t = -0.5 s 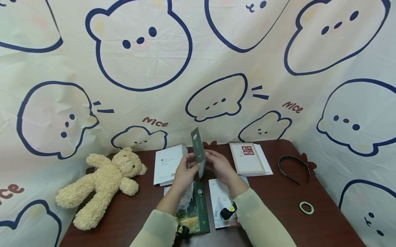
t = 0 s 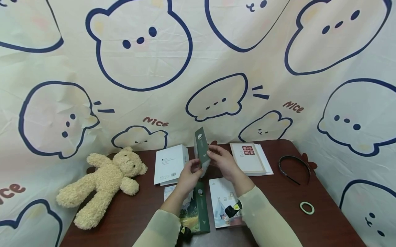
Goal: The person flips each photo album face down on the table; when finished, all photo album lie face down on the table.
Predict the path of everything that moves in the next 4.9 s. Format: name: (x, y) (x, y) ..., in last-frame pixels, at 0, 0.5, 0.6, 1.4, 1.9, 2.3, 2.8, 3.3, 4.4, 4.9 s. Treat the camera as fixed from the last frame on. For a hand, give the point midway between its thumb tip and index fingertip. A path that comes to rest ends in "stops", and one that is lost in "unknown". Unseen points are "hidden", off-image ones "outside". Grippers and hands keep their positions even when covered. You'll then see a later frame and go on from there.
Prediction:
green photo album with landscape painting cover: (202, 152) (204, 151) (204, 151) (209, 154) (209, 157) stops
left hand: (198, 164) (199, 167) (200, 168) (202, 169) (202, 170) (202, 170) (201, 170) (204, 167) (229, 165) (233, 163)
right hand: (204, 149) (206, 149) (208, 149) (220, 155) (222, 160) (221, 161) (221, 163) (223, 161) (245, 159) (250, 161)

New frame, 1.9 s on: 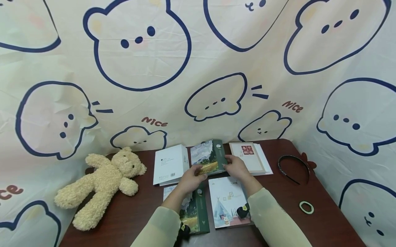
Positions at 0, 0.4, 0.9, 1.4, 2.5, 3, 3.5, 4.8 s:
cream photo album with red characters: (249, 158) (249, 158) (249, 158) (249, 158) (246, 158) (246, 157) (246, 157) (231, 154)
left hand: (201, 170) (201, 170) (201, 170) (203, 167) (228, 165) (233, 163) (234, 162) (221, 157)
right hand: (221, 160) (221, 161) (220, 163) (222, 161) (245, 159) (249, 161) (250, 163) (234, 160)

